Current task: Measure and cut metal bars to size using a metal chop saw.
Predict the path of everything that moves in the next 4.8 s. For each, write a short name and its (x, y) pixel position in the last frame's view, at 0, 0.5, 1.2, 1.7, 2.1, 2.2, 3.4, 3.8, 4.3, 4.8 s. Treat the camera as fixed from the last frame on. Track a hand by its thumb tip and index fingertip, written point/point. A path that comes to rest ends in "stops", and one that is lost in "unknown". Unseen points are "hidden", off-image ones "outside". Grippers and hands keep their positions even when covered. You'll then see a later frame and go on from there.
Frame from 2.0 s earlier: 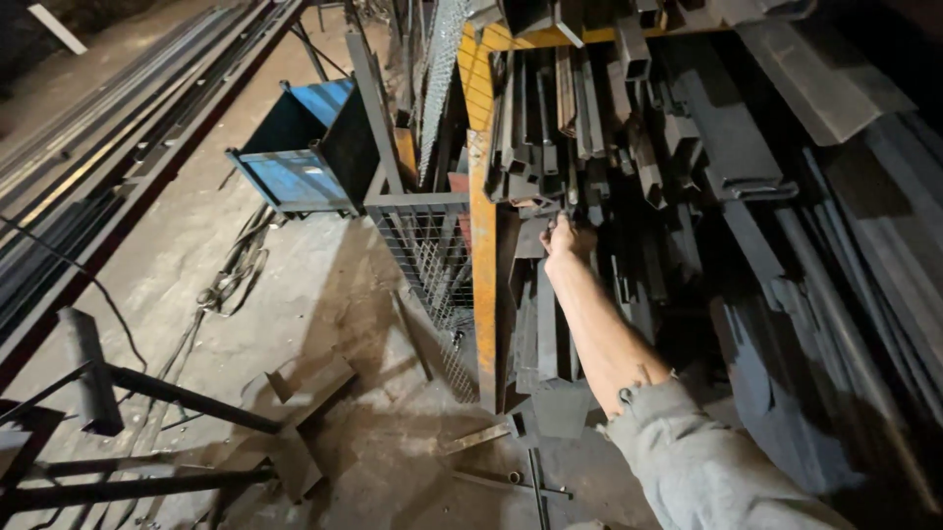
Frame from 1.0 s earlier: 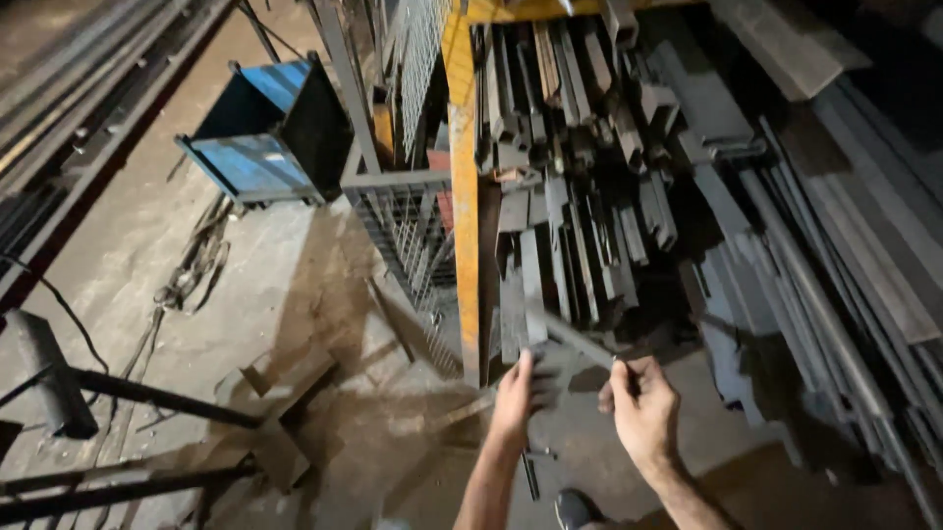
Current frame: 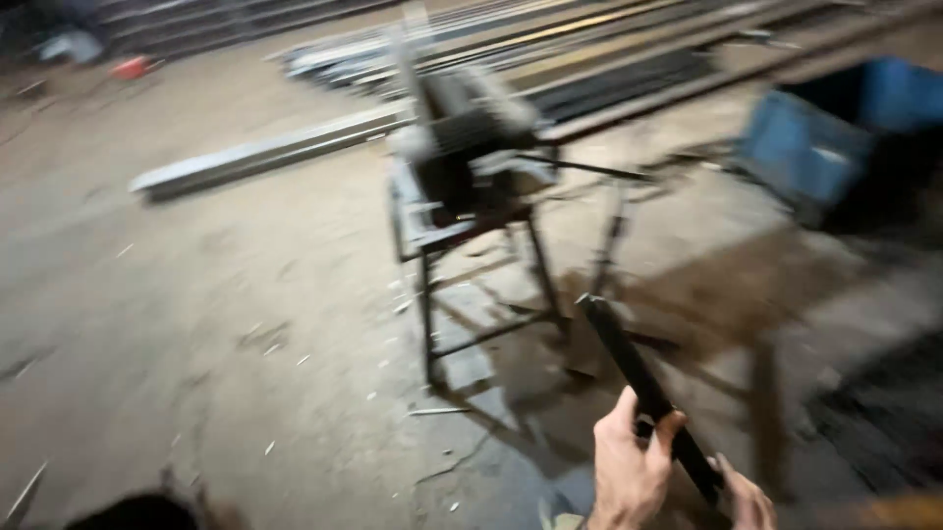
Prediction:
short dark metal bar: (656, 405) (402, 292) (335, 169) (414, 199) (411, 154) (407, 158) (410, 159) (423, 167) (421, 165) (417, 163)
grey chop saw head with lever handle: (442, 112) (442, 112) (442, 112) (442, 112) (442, 112) (442, 112) (468, 101) (470, 98) (467, 105) (466, 107)
left hand: (677, 411)/(665, 395) (373, 281)/(369, 277) (309, 145)/(311, 146) (324, 77)/(327, 79) outside outside outside outside/(454, 2) outside/(456, 5) outside/(458, 5)
right hand: (718, 488)/(726, 452) (440, 343)/(438, 314) (338, 215)/(359, 204) (387, 209)/(402, 220) (381, 168)/(399, 163) (380, 171)/(398, 164) (382, 167)/(399, 169) (391, 170)/(398, 185) (394, 165)/(398, 181) (391, 162)/(395, 179)

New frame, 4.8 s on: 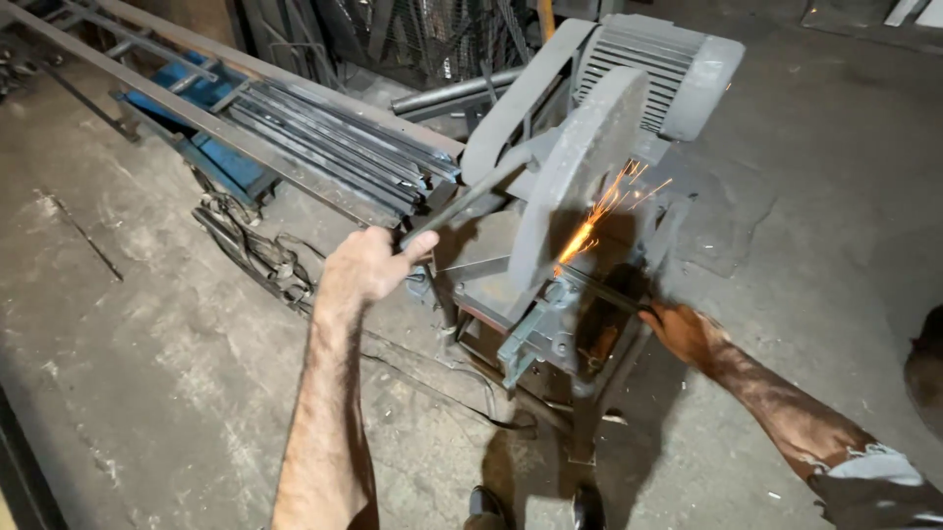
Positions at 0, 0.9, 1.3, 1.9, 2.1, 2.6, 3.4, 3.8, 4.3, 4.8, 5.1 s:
left hand: (436, 238)/(387, 264) (442, 239)/(378, 265) (446, 244)/(382, 263) (444, 251)/(395, 265) (444, 250)/(399, 260) (442, 252)/(396, 265) stops

